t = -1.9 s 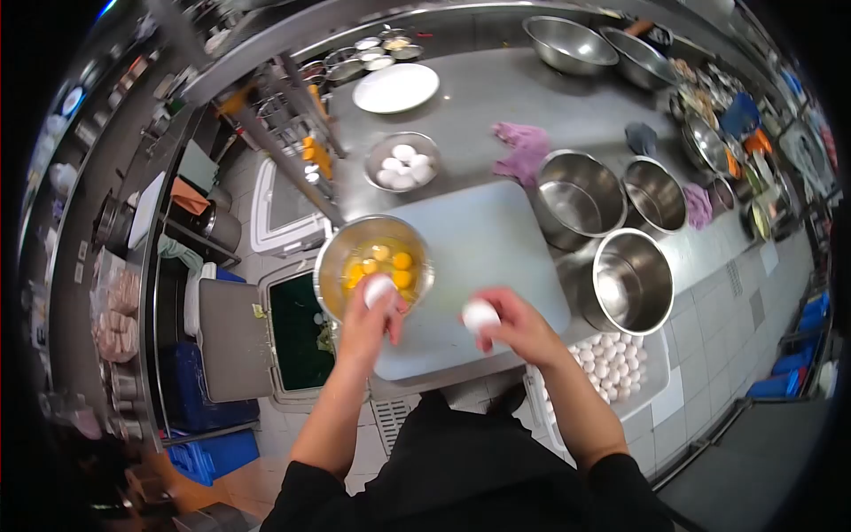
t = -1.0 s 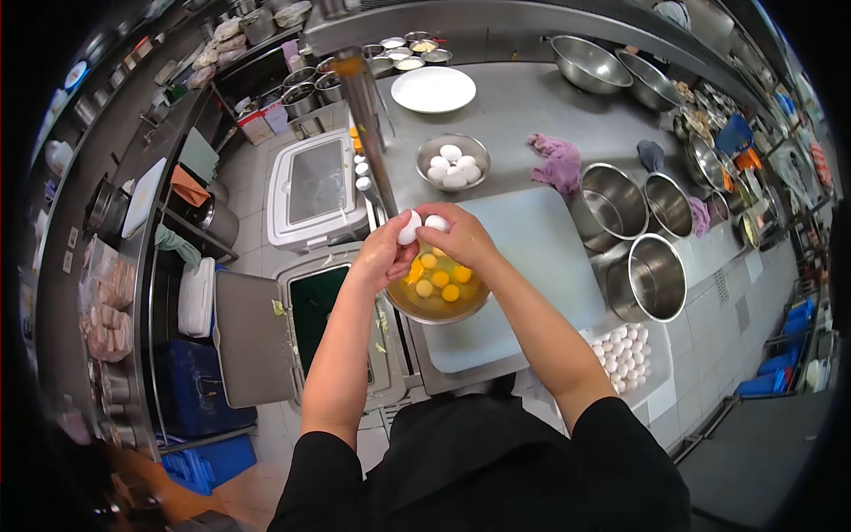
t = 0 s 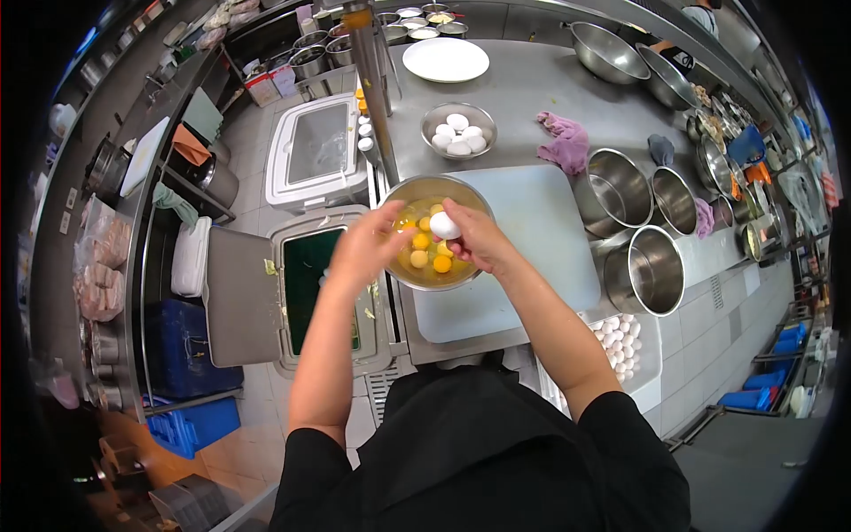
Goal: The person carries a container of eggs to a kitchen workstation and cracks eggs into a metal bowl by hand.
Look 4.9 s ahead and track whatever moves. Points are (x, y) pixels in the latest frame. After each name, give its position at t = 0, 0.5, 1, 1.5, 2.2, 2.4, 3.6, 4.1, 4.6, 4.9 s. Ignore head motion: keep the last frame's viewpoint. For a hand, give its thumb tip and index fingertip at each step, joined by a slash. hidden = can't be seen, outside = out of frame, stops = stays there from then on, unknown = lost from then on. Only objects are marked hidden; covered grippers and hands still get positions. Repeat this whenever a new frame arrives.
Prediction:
white egg: (444, 225) (430, 205) (295, 221) hidden hidden hidden hidden hidden hidden hidden
white egg: hidden hidden hidden hidden (635, 292) (631, 312) (366, 160) (434, 206) (330, 231) hidden
white egg: hidden hidden hidden hidden (637, 322) (618, 349) (417, 152) (460, 197) (465, 214) (448, 225)
left hand: (410, 232)/(398, 201) (428, 217)/(438, 184) (298, 221)/(278, 195) (614, 345)/(619, 336) (634, 295)/(637, 287) (636, 319)/(631, 303) (352, 135)/(371, 158) (436, 177)/(442, 198) (346, 227)/(330, 217) (446, 231)/(442, 207)
right hand: (447, 198)/(435, 218) (430, 192)/(444, 192) (348, 257)/(353, 214) (620, 342)/(626, 337) (635, 322)/(640, 321) (619, 349)/(619, 340) (404, 149)/(407, 136) (450, 200)/(446, 178) (468, 191)/(457, 207) (449, 200)/(440, 220)

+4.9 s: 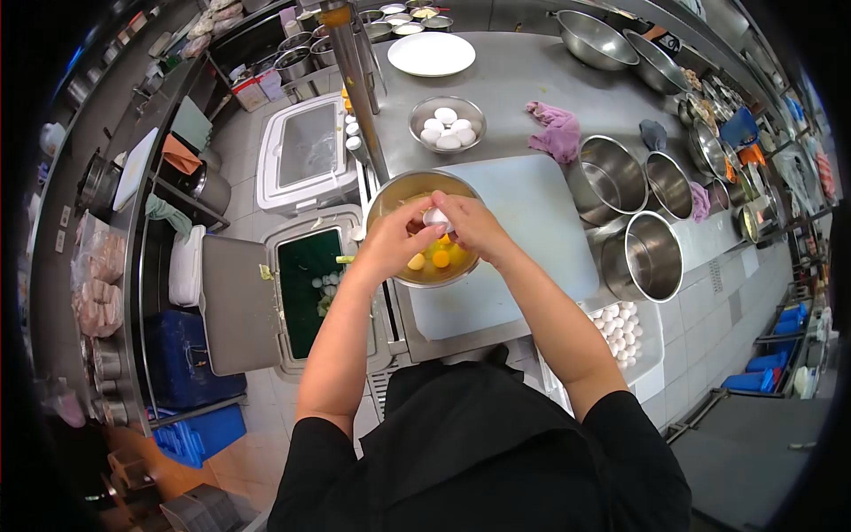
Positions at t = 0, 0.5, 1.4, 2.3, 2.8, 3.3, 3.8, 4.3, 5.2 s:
white egg: (436, 218) (426, 194) hidden hidden hidden hidden hidden hidden hidden
white egg: hidden hidden hidden (621, 338) (396, 216) (356, 150) (375, 182) (374, 196) (388, 200)
white egg: hidden hidden (642, 307) (614, 352) (506, 225) (395, 129) (422, 182) (426, 182) (420, 187)
left hand: (434, 223)/(429, 200) (426, 209)/(430, 178) (616, 329)/(617, 320) (622, 332)/(624, 330) (401, 201)/(403, 202) (347, 131)/(362, 148) (364, 162)/(387, 182) (366, 175)/(382, 195) (382, 182)/(401, 191)
right hand: (436, 192)/(429, 213) (416, 189)/(428, 183) (641, 307)/(648, 306) (616, 354)/(612, 343) (512, 226)/(497, 207) (391, 122)/(391, 116) (423, 175)/(413, 171) (430, 174)/(417, 166) (429, 177)/(414, 176)

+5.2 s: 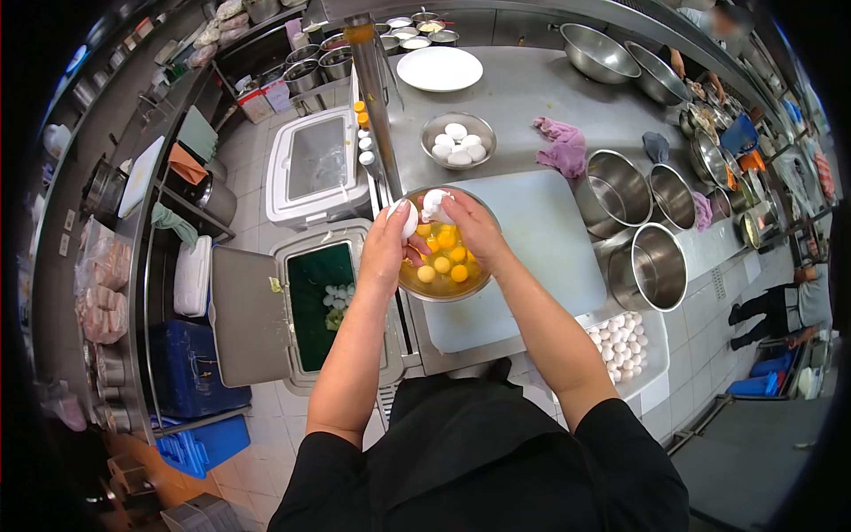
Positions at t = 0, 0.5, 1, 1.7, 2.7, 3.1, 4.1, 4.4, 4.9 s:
white egg: (406, 218) (305, 260) (368, 258) (439, 227) (320, 267) hidden hidden hidden hidden
white egg: (436, 205) (337, 238) hidden hidden hidden hidden hidden hidden hidden
white egg: hidden hidden hidden hidden hidden hidden (621, 308) (613, 354) (429, 262)
white egg: hidden hidden hidden hidden hidden hidden (624, 341) (614, 363) (508, 259)
left hand: (400, 200)/(418, 209) (301, 243)/(313, 245) (350, 235)/(378, 256) (447, 212)/(443, 233) (333, 264)/(325, 244) (376, 230)/(379, 218) (622, 321)/(626, 319) (616, 356)/(613, 350) (414, 242)/(440, 251)
right hand: (445, 195)/(429, 194) (336, 237)/(339, 219) (381, 263)/(368, 231) (458, 227)/(441, 201) (355, 272)/(324, 241) (467, 260)/(470, 242) (622, 339)/(631, 337) (615, 366)/(615, 356) (511, 261)/(507, 241)

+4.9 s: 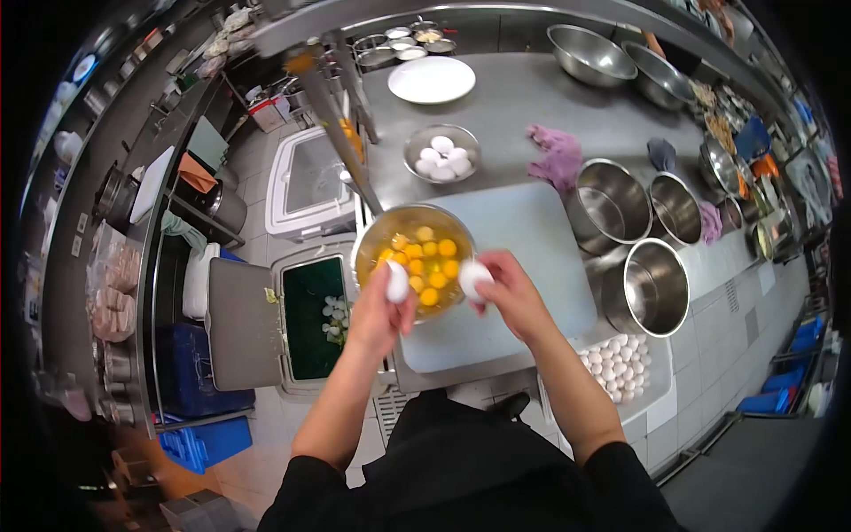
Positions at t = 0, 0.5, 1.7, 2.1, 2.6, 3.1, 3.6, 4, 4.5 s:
white egg: (395, 282) (354, 177) (314, 264) hidden hidden hidden hidden hidden hidden
white egg: (475, 279) (388, 162) (420, 241) (406, 251) (403, 247) (336, 251) hidden hidden hidden
left hand: (379, 262)/(407, 270) (349, 158)/(358, 175) (321, 265)/(311, 257) (406, 266)/(405, 235) (405, 257)/(409, 232) (346, 262)/(334, 225) (379, 255)/(382, 223) (602, 378)/(607, 369) (611, 357)/(618, 350)
right hand: (476, 282)/(476, 260) (385, 152)/(389, 145) (419, 221)/(413, 233) (410, 224)/(404, 249) (403, 231)/(416, 236) (330, 256)/(345, 219) (527, 294)/(535, 273) (614, 376)/(623, 375) (606, 374)/(614, 370)

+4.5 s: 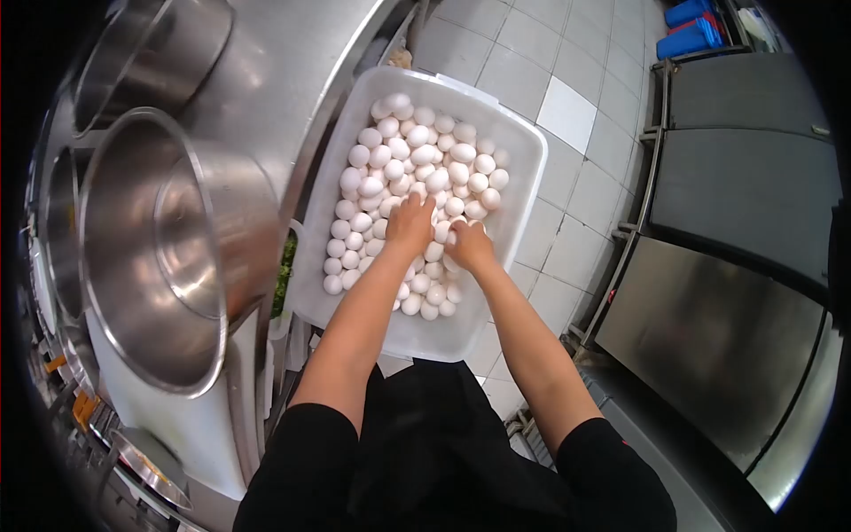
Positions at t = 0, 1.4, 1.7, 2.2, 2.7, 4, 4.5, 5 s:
white egg: (416, 197) (137, 495) (151, 510) (156, 518) hidden hidden hidden hidden
white egg: (453, 235) (121, 472) (145, 496) (149, 506) (163, 493) hidden hidden hidden
left hand: (430, 222)/(431, 202) (129, 495)/(138, 491) (141, 508)/(157, 510) (153, 523)/(154, 510) (180, 517)/(167, 513) (183, 519)/(168, 515) outside/(280, 523) (383, 173)/(378, 155)
right hand: (448, 243)/(456, 222) (117, 479)/(109, 461) (149, 505)/(135, 491) (156, 510)/(140, 507) (144, 489)/(161, 490) outside (347, 383)/(338, 372) (425, 156)/(423, 129)

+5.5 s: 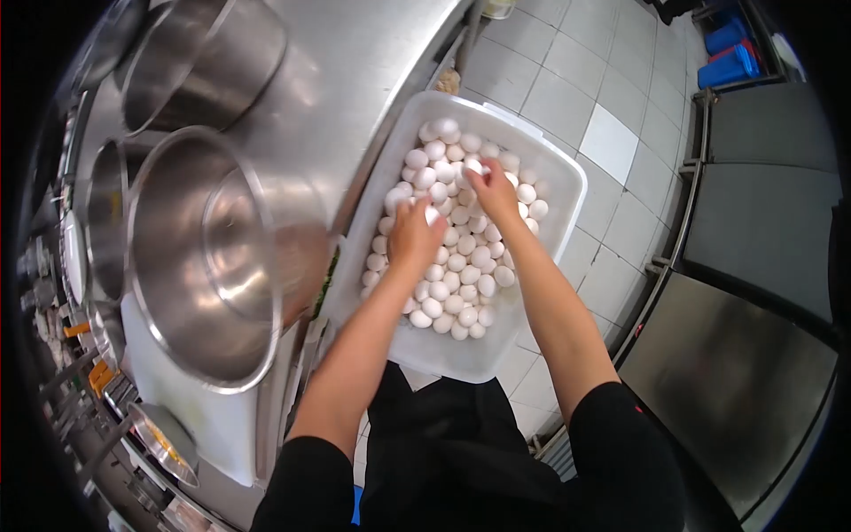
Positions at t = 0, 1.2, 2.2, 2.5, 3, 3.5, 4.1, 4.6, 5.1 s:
white egg: (428, 214) (132, 442) (163, 483) (202, 488) hidden hidden hidden hidden hidden
white egg: (473, 170) (122, 426) (156, 472) (167, 468) (176, 472) (179, 485) hidden hidden hidden
left hand: (437, 216)/(424, 194) (124, 447)/(133, 437) (153, 485)/(162, 475) (199, 488)/(188, 481) (180, 483)/(169, 467) (188, 490)/(168, 480) (355, 442)/(360, 408) (421, 155)/(419, 144) (410, 354)/(415, 321)
right hand: (470, 169)/(480, 163) (108, 425)/(107, 406) (162, 475)/(144, 470) (153, 470)/(164, 461) (161, 467)/(171, 456) (171, 502)/(159, 481) (478, 248)/(487, 227) (496, 183)/(500, 163) (460, 328)/(459, 314)

